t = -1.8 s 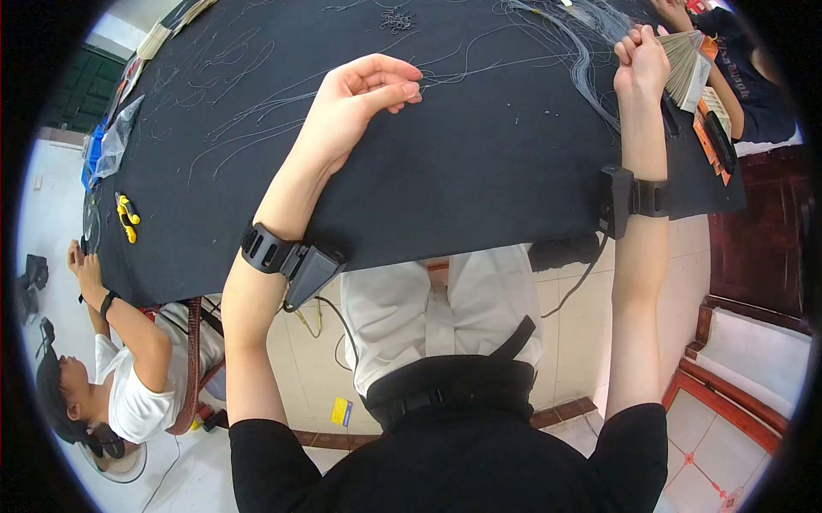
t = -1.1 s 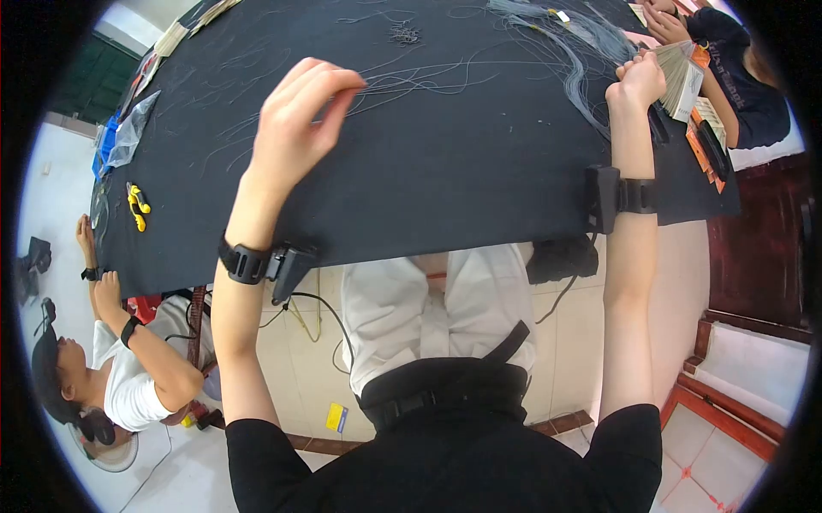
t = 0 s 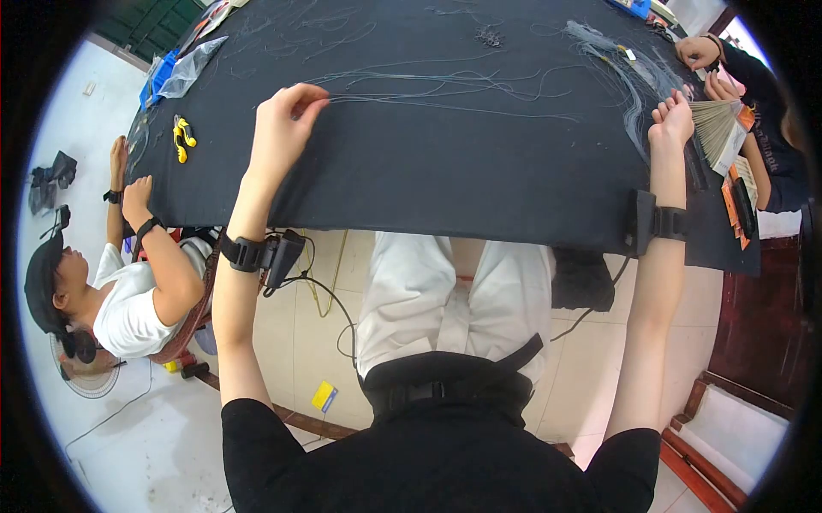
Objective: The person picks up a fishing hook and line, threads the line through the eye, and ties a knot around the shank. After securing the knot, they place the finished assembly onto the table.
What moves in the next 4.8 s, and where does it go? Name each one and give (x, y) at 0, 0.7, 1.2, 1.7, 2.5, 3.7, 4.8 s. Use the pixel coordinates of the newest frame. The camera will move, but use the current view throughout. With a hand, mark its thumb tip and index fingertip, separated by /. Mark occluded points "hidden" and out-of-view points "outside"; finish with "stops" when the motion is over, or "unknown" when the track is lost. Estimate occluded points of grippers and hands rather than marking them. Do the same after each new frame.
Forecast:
grey fishing line with tied hook: (450, 108) (406, 95) stops
tied bundle of grey fishing lines: (633, 113) (633, 113) (632, 115) (628, 108) (592, 104) (590, 117) (588, 123)
left hand: (321, 101)/(320, 93) (376, 106)/(367, 105) (586, 159)/(581, 168) (576, 141)/(572, 155) (564, 93)/(561, 70) (561, 85)/(555, 72) (569, 103)/(569, 76)
right hand: (678, 90)/(670, 88) (641, 72)/(633, 73) (636, 91)/(644, 93) (625, 81)/(626, 86) (579, 82)/(572, 86) (582, 100)/(574, 105) (577, 99)/(573, 102)

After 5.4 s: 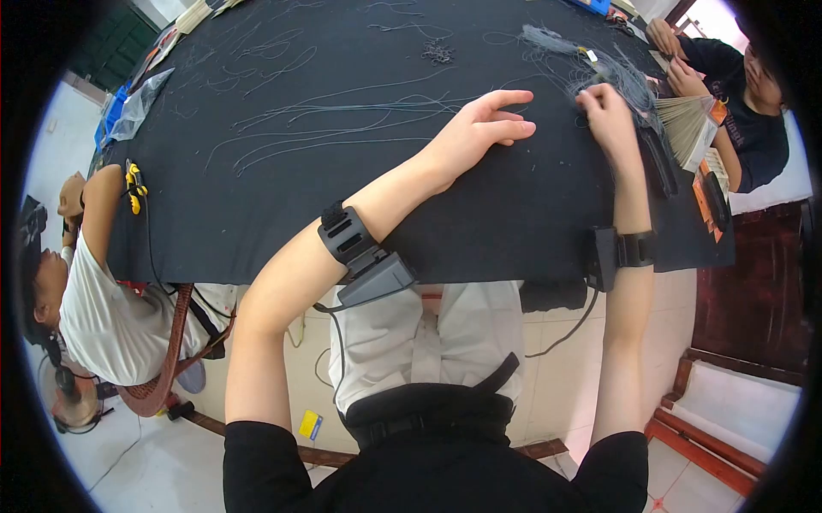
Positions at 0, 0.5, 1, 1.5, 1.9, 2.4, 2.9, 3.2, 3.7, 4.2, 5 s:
single grey fishing line: hidden (554, 83) (536, 78) (437, 133) (383, 177) (335, 186) (330, 185) (329, 187) (328, 186) (326, 185) (335, 180)
left hand: (531, 125)/(531, 99) (529, 120)/(520, 63) (510, 103)/(516, 102) (344, 122)/(349, 127) (266, 200)/(263, 185) (455, 186)/(454, 164) (464, 171)/(461, 166) (470, 165)/(471, 157) (468, 158)/(466, 158) (463, 131)/(464, 135) (470, 141)/(469, 144)
right hand: (583, 92)/(585, 93) (562, 80)/(543, 72) (529, 106)/(520, 115) (518, 155)/(516, 161) (502, 168)/(499, 175) (504, 158)/(497, 161) (485, 164)/(478, 159) (481, 163)/(479, 165) (489, 155)/(489, 168) (496, 92)/(498, 95) (458, 50)/(464, 47)

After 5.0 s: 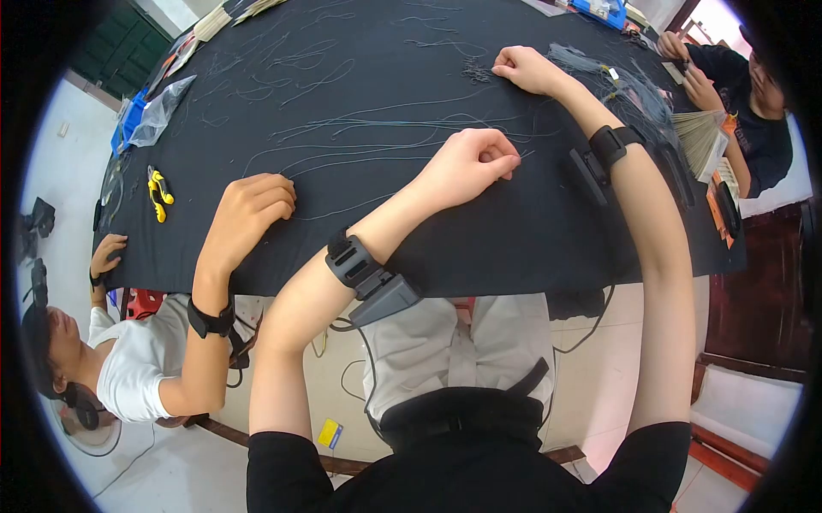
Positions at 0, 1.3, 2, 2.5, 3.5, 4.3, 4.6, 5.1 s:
single grey fishing line: (390, 195) (366, 204) (378, 196) (373, 202) (374, 199) (378, 197) stops
small dark fishing hook: (492, 72) (514, 154) stops
right hand: (493, 68)/(498, 65) (520, 158)/(522, 153) stops

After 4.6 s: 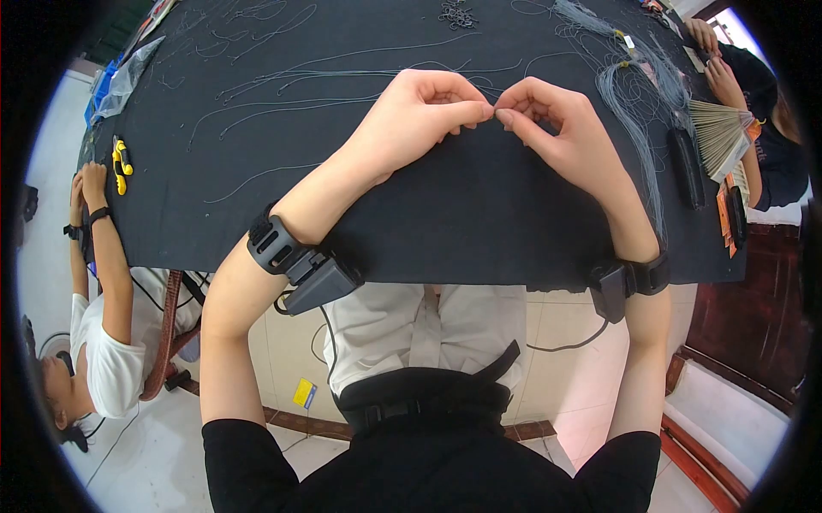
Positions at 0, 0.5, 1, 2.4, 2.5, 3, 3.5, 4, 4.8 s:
single grey fishing line: (315, 164) (317, 164) (328, 166) (343, 192) (344, 192) (498, 147) (502, 150) (504, 150) (546, 93)
small dark fishing hook: (495, 110) (497, 109) (521, 122) (549, 143) (550, 144) (494, 84) (499, 95) (499, 103) (487, 93)
left hand: (490, 112)/(489, 116) (493, 111)/(491, 113) (512, 126)/(517, 126) (532, 144)/(538, 148) (536, 144)/(537, 149) (481, 87)/(482, 85) (484, 104)/(480, 99) (485, 109)/(485, 101) (478, 98)/(475, 94)
right hand: (504, 118)/(502, 110) (506, 116)/(506, 111) (492, 156)/(464, 97) (458, 166)/(449, 186) (457, 167)/(448, 185) (524, 85)/(500, 95) (512, 94)/(502, 110) (508, 98)/(504, 113) (628, 47)/(618, 56)

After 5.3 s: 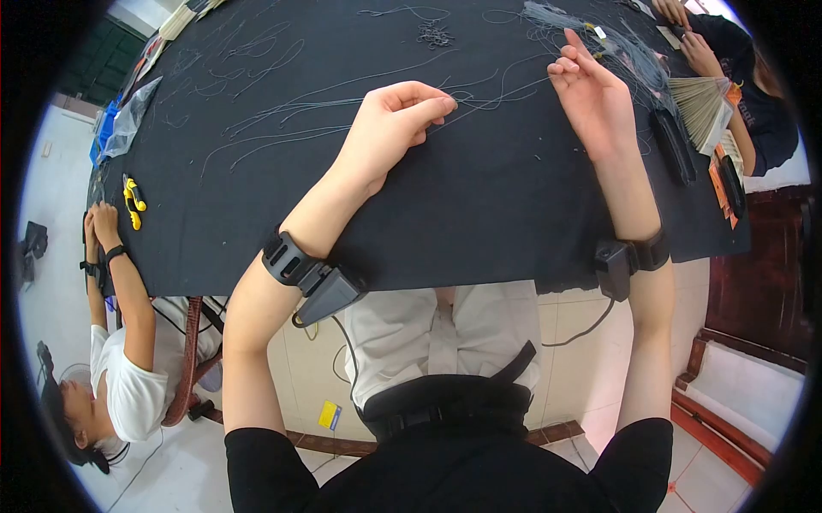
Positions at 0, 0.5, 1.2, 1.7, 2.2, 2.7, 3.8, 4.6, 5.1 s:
single grey fishing line: (514, 92) (522, 100) (536, 107) (528, 134) (478, 144) (500, 140) (502, 135) (499, 141) (499, 142)
small dark fishing hook: (456, 104) (462, 111) (464, 122) (469, 128) (471, 131) (468, 128) (478, 115) (472, 100) (473, 102)
left hand: (452, 101)/(457, 104) (455, 107)/(460, 112) (460, 117)/(463, 121) (462, 126)/(465, 129) (463, 130)/(466, 133) (461, 129)/(465, 131) (466, 119)/(469, 113) (460, 106)/(464, 99) (460, 109)/(463, 102)
right hand: (581, 55)/(566, 36) (585, 59)/(579, 39) (604, 66)/(610, 54) (547, 71)/(525, 61) (482, 132)/(478, 135) (496, 114)/(484, 117) (509, 91)/(488, 67) (512, 99)/(487, 70) (511, 103)/(484, 72)

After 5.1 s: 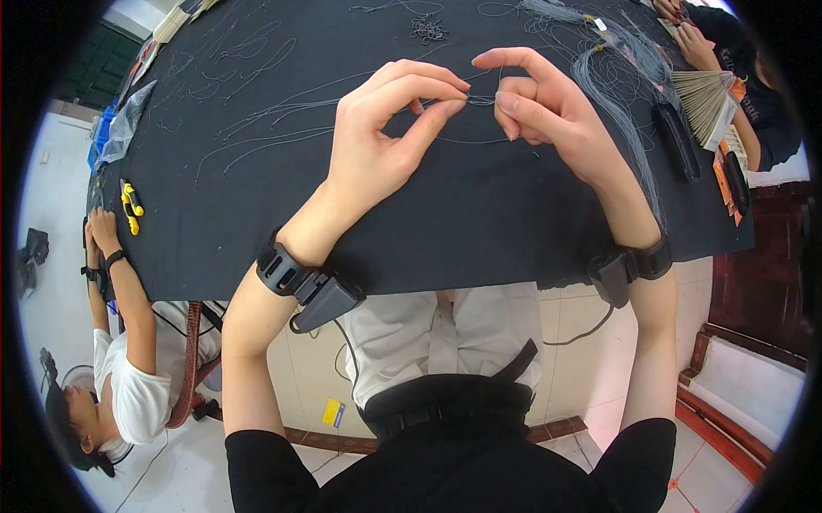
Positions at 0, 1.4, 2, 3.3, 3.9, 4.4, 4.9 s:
single grey fishing line: (495, 141) (509, 149) (482, 152) (504, 153) (473, 151) (504, 157) (503, 162)
small dark fishing hook: (466, 99) (482, 134) (454, 97) (481, 129) (467, 119) (483, 137) (477, 124)
left hand: (453, 107)/(456, 100) (469, 137)/(474, 132) (444, 106)/(446, 99) (466, 135)/(469, 129) (455, 121)/(455, 118) (470, 144)/(471, 137) (463, 127)/(467, 122)
right hand: (507, 99)/(478, 67) (496, 97)/(495, 108) (474, 130)/(483, 137) (482, 113)/(479, 126) (470, 144)/(471, 148) (489, 100)/(485, 119) (477, 122)/(476, 134)

